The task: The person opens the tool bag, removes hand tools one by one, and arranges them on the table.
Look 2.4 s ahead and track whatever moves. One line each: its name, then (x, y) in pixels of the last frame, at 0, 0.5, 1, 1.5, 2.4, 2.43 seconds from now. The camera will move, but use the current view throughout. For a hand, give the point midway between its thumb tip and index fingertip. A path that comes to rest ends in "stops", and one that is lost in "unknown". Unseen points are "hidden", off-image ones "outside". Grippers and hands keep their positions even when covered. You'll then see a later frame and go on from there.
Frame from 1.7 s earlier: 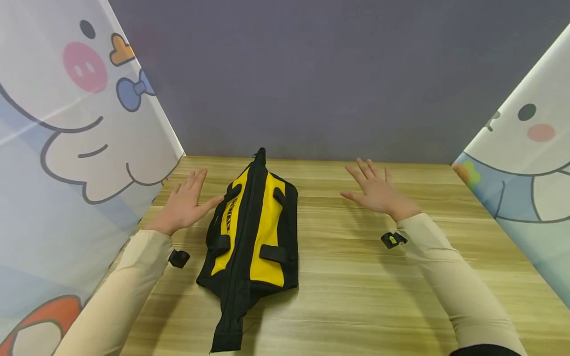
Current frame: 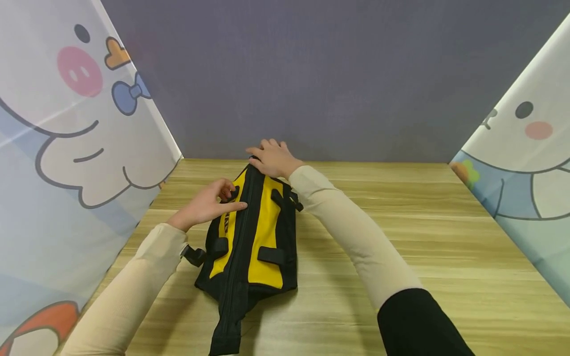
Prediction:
right hand: (244, 155) (249, 159) (256, 155) (257, 156) (253, 165) (253, 165)

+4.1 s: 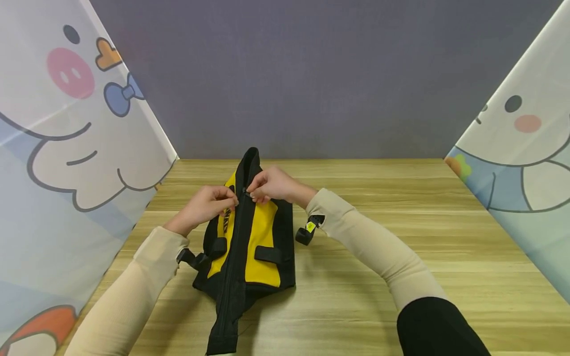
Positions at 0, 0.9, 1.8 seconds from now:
right hand: (246, 197) (241, 224) (237, 263)

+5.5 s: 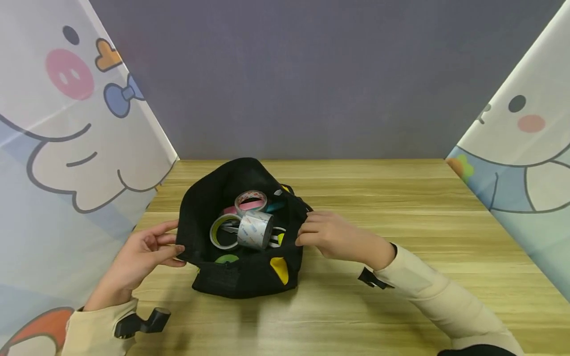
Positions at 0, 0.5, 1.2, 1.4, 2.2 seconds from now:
right hand: (300, 246) (305, 245) (290, 238) (284, 234) (242, 196)

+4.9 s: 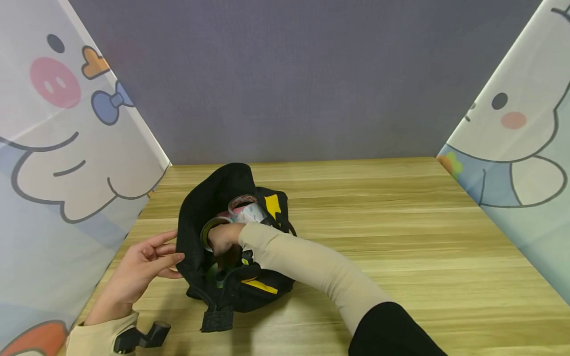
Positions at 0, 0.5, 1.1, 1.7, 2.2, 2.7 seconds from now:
small green tape roll: (220, 276) (219, 276) (222, 274) (223, 256) (229, 235) hidden

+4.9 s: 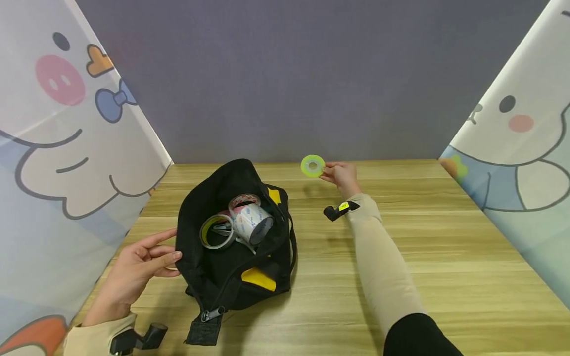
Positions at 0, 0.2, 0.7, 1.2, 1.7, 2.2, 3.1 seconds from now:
small green tape roll: (313, 166) (315, 174) (315, 186) stops
right hand: (324, 165) (325, 173) (325, 185) (325, 190) (324, 190) (316, 179) (269, 164)

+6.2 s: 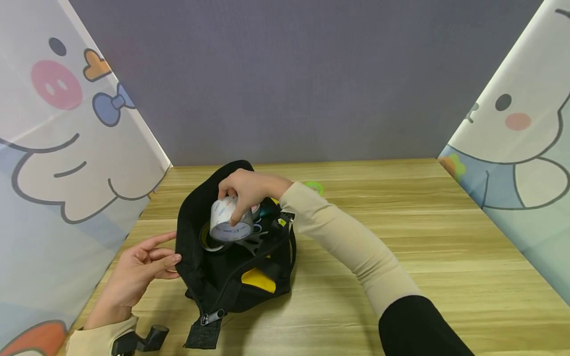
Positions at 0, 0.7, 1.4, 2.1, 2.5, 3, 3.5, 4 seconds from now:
wide clear packing tape roll: (232, 220) (226, 205) (249, 176) (292, 161) (319, 161) (333, 168) (336, 179) (338, 183)
right hand: (219, 215) (226, 192) (261, 167) (309, 159) (333, 161) (347, 167) (349, 175) (353, 183)

